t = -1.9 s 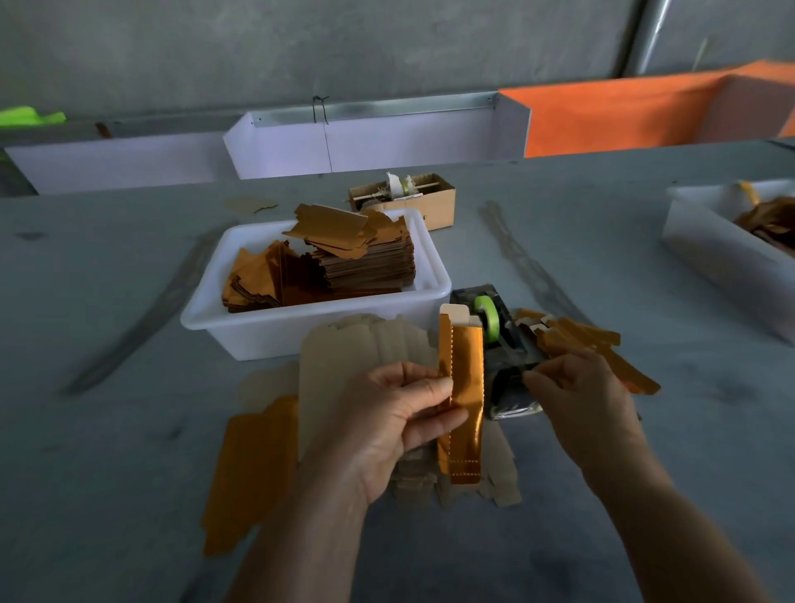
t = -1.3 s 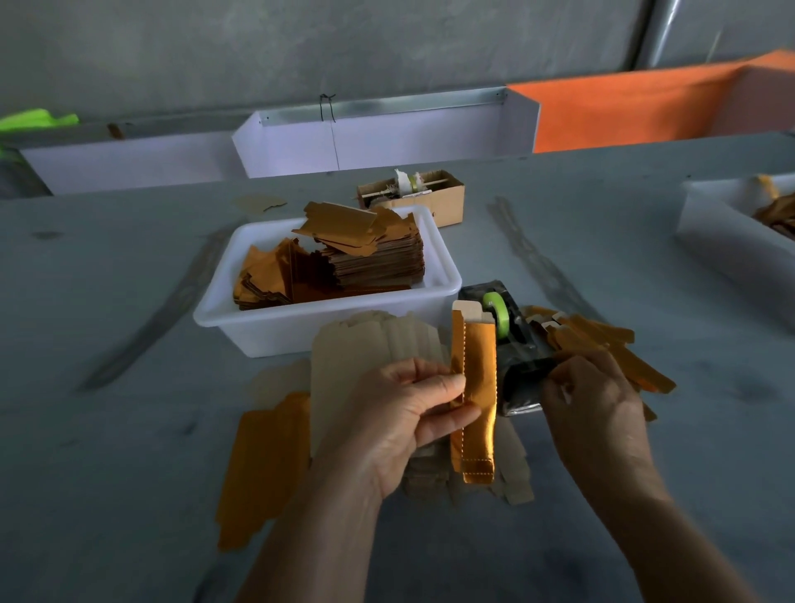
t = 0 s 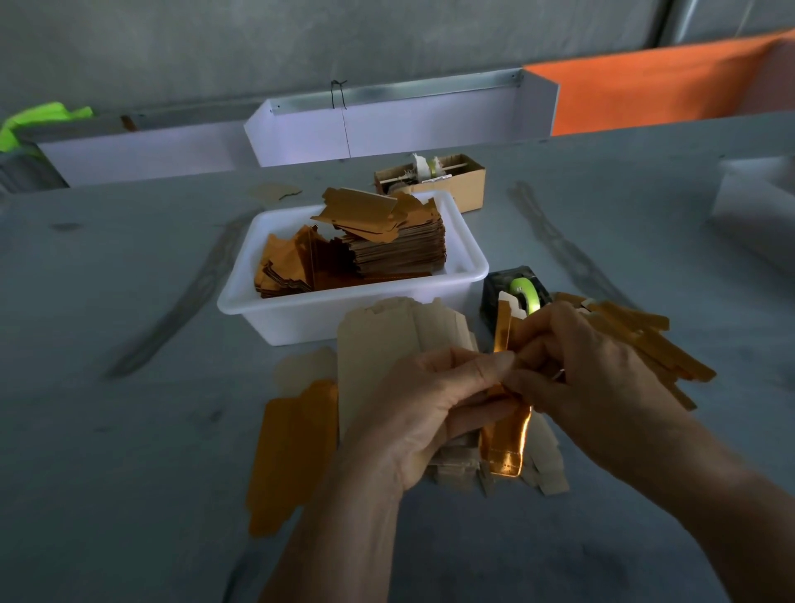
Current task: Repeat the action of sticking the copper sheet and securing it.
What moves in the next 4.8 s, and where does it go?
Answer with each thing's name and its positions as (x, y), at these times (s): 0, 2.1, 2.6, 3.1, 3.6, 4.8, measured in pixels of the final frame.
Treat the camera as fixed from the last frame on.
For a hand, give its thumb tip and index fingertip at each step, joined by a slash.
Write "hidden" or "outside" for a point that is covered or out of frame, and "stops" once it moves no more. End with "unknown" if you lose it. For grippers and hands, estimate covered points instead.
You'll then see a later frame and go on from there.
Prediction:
copper foil card sheet: hidden (342, 379) (470, 308) (483, 345) (472, 368) (493, 404)
copper card sheet with grey back: hidden (347, 443) (339, 409) stops
left hand: (512, 366)/(517, 370) (339, 372)/(348, 364) (475, 382)/(458, 309) (480, 346)/(431, 279) (483, 367)/(465, 342) (497, 372)/(493, 373)
right hand: (496, 370)/(516, 351) (624, 344)/(626, 322) (477, 375)/(435, 340) (517, 366)/(482, 347) (500, 385)/(475, 375) (496, 370)/(478, 361)

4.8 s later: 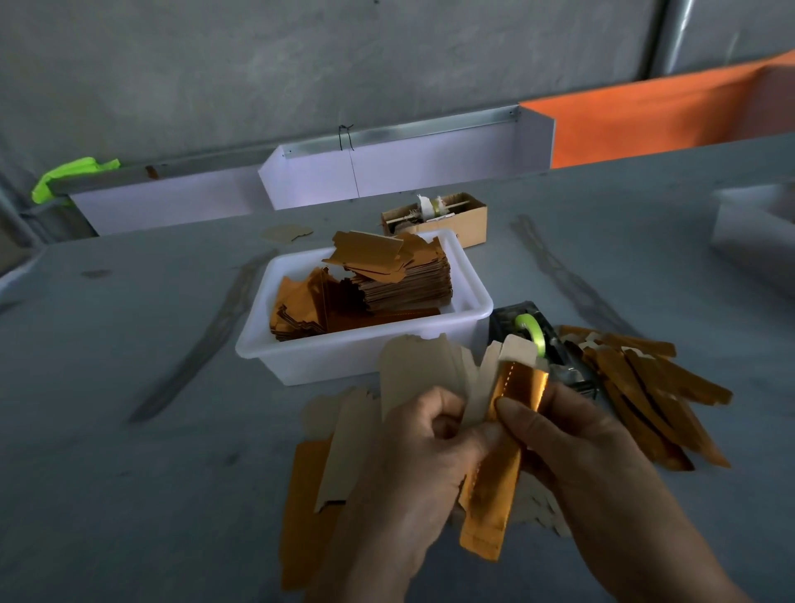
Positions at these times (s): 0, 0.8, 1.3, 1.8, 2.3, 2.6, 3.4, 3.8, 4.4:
copper foil card sheet: (501, 445) (523, 399) (525, 443) (510, 438) (509, 435) (510, 437) (508, 438) (511, 441) (507, 445)
left hand: (503, 413)/(499, 414) (547, 525)/(518, 454) (510, 413)/(519, 421) (500, 422)/(500, 423) (501, 426)/(499, 423) (503, 428)/(501, 425) (504, 429)/(497, 425) (501, 424)/(501, 421) (500, 429)/(504, 422)
right hand: (501, 411)/(484, 402) (516, 389)/(490, 396) (528, 378)/(500, 399) (560, 372)/(557, 380) (568, 367)/(567, 371) (580, 390)/(584, 409) (603, 403)/(603, 413) (535, 446)/(525, 446) (498, 418)/(511, 391)

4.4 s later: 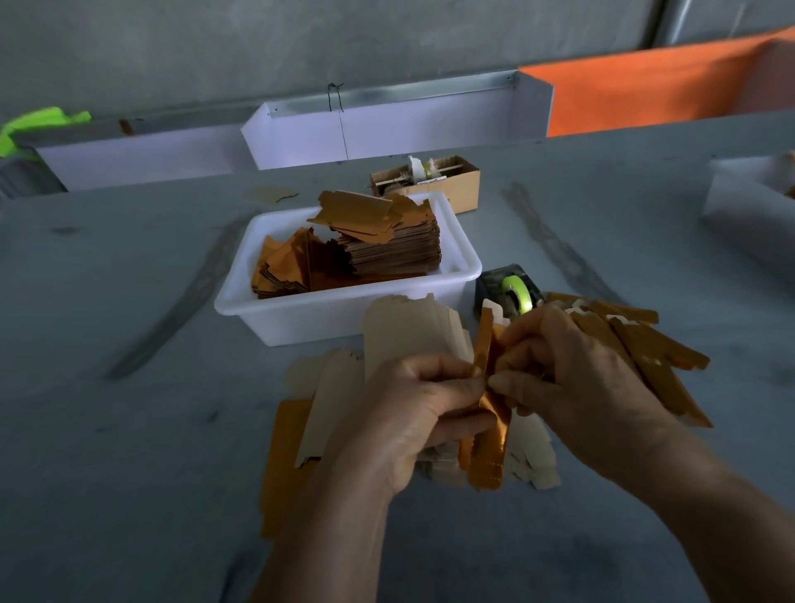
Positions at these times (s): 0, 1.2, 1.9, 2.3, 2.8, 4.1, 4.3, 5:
copper foil card sheet: (489, 400) (496, 390) (635, 344) (643, 353) (658, 371) hidden hidden hidden
copper foil card sheet: (407, 336) (407, 336) (407, 336) (412, 346) (431, 346) (443, 323) (439, 315) (405, 292)
left hand: (483, 385)/(488, 379) (483, 377)/(488, 369) (388, 362)/(369, 370) (381, 362)/(372, 364) (405, 345)/(391, 366) (440, 323)/(416, 309) (447, 321)/(433, 313) (449, 325)/(449, 328)
right hand: (482, 374)/(497, 346) (489, 375)/(483, 363) (633, 345)/(644, 338) (541, 316)/(544, 318) (446, 367)/(467, 365) (475, 351)/(467, 356) (478, 368)/(475, 367) (447, 355)/(433, 296)

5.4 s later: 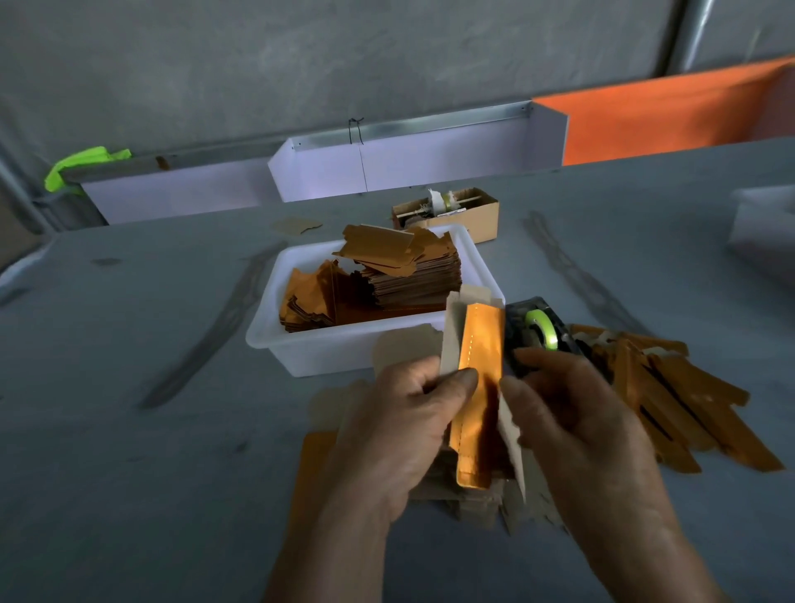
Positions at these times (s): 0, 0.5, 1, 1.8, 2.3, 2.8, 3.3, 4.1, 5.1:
copper foil card sheet: (477, 388) (503, 407) (530, 377) (540, 416) (507, 416) (508, 418) (508, 417) (541, 416) (523, 414)
left hand: (481, 365)/(497, 381) (493, 376)/(493, 383) (515, 413)/(520, 369) (520, 391)/(523, 394) (494, 401)/(489, 402) (498, 407)/(491, 406) (498, 408)/(490, 406) (524, 401)/(522, 399) (513, 397)/(515, 395)
right hand: (510, 389)/(506, 347) (516, 386)/(489, 376) (504, 380)/(487, 388) (549, 340)/(513, 367) (589, 382)/(588, 329) (578, 362)/(569, 365) (594, 390)/(593, 405) (603, 400)/(601, 408) (531, 392)/(511, 386)

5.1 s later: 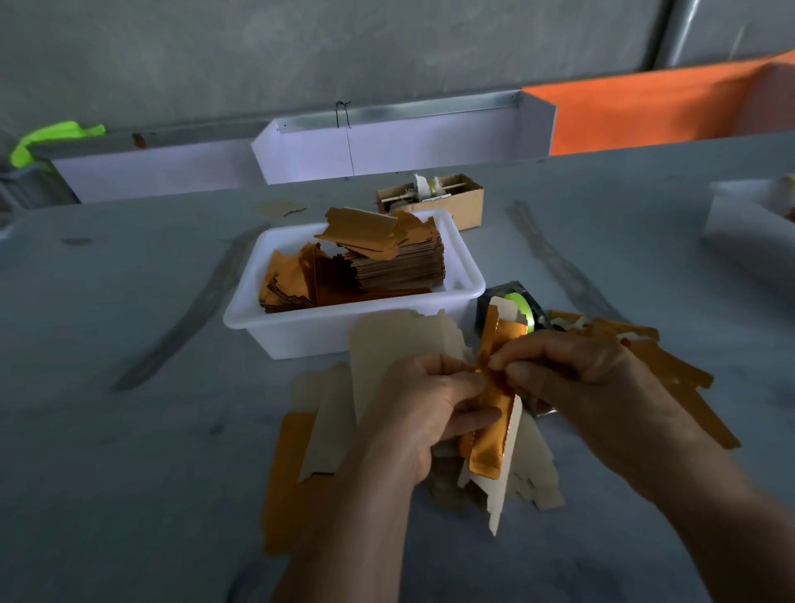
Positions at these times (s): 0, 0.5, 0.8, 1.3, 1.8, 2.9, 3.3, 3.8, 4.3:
copper foil card sheet: (496, 392) (482, 396) (483, 392) (486, 391) (489, 386) (610, 357) stops
copper foil card sheet: (502, 472) (502, 472) (502, 472) (502, 472) (502, 472) (502, 472) (503, 434) (462, 383) (473, 370)
left hand: (488, 377)/(490, 376) (482, 381)/(492, 381) (481, 372)/(490, 380) (473, 374)/(482, 378) (469, 367)/(485, 372) (464, 369)/(473, 365) (457, 366)/(469, 365) (473, 363)/(480, 360) (461, 349)/(465, 339)
right hand: (505, 371)/(485, 364) (479, 372)/(492, 348) (482, 369)/(494, 348) (472, 371)/(503, 349) (477, 370)/(479, 349) (582, 382)/(601, 377) (485, 505)/(501, 445) (470, 448)/(470, 381) (496, 395)/(495, 393)

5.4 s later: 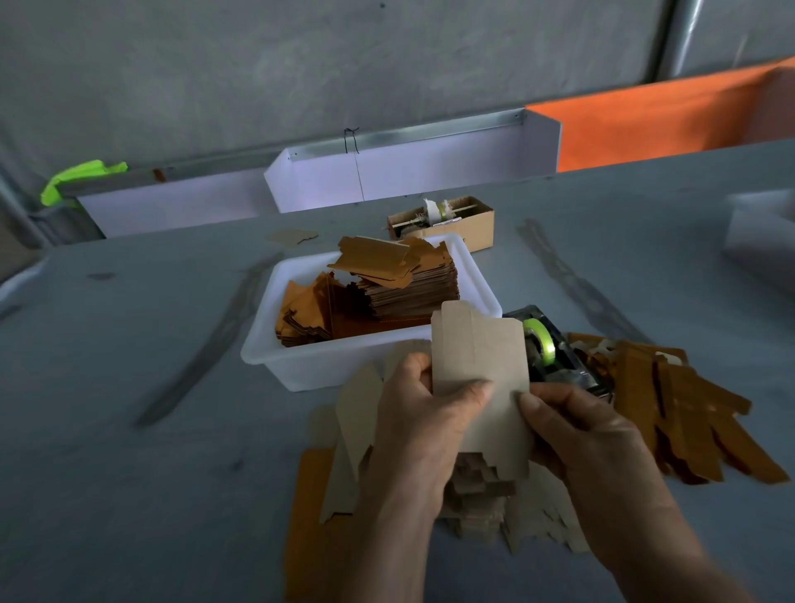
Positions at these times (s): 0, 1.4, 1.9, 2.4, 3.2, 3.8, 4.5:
copper foil card sheet: (481, 388) (506, 411) (531, 364) (546, 401) (551, 422) (553, 425) (576, 431)
left hand: (494, 377)/(457, 352) (499, 383)/(504, 373) (517, 447)/(505, 388) (521, 398)/(520, 384) (513, 401)/(513, 408) (514, 405)/(514, 412) (518, 408)/(515, 412)
right hand: (521, 403)/(509, 401) (516, 380)/(503, 385) (511, 371)/(502, 369) (538, 366)/(521, 371) (600, 374)/(596, 382) (578, 367)/(572, 373) (596, 398)/(591, 411)

